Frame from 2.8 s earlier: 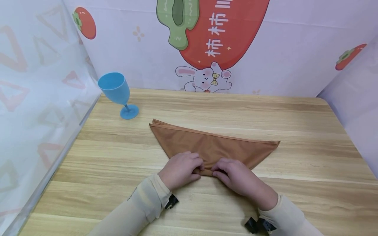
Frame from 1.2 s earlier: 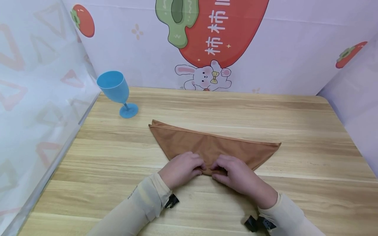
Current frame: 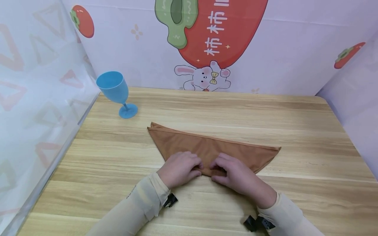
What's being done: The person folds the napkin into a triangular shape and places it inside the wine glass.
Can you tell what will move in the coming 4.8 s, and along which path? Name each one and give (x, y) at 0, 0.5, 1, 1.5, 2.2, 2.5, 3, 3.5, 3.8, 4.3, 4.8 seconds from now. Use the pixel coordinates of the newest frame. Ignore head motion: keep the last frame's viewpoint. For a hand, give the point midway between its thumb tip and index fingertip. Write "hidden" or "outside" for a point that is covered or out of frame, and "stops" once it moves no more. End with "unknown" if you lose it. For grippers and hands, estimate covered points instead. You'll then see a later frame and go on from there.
left hand: (201, 173) (202, 171) (201, 172) (201, 169) (201, 170) (201, 169) (200, 171) (199, 169) stops
right hand: (211, 175) (212, 175) (212, 175) (212, 175) (212, 174) (211, 175) (213, 174) (214, 171) (217, 174) (220, 170) (221, 170)

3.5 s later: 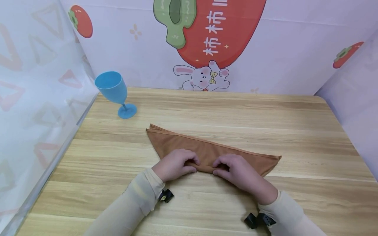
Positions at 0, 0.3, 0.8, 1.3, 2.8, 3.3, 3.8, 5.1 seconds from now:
brown cloth napkin: (209, 155) (209, 157) (209, 157) (209, 158) (208, 159) (209, 158) (208, 159) (207, 165)
left hand: (198, 170) (198, 167) (196, 167) (196, 168) (196, 163) stops
right hand: (213, 172) (216, 175) (219, 170) stops

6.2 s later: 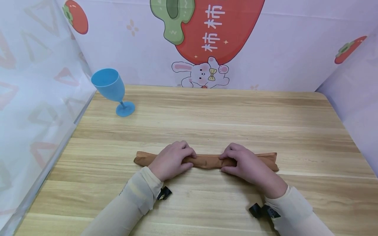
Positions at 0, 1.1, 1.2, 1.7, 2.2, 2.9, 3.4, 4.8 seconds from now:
left hand: (194, 163) (191, 161) (190, 160) (189, 156) (188, 154) (187, 158) (186, 161) (204, 160)
right hand: (221, 166) (223, 161) (223, 162) (225, 160) (227, 157) (226, 164) stops

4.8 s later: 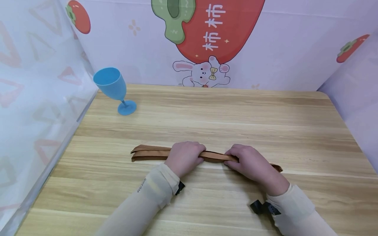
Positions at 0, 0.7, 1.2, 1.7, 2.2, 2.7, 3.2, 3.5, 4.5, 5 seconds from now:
brown cloth napkin: (209, 156) (205, 133) (202, 124) (201, 122) (202, 124) (208, 129) (204, 126) (197, 137) (207, 143) (208, 141)
left hand: (204, 158) (198, 129) (197, 117) (199, 105) (203, 104) (210, 112) (209, 114) (205, 115) (195, 108) (133, 84)
right hand: (225, 162) (223, 143) (220, 135) (214, 127) (209, 133) (206, 138) (201, 139) (204, 140) (208, 147) (210, 145)

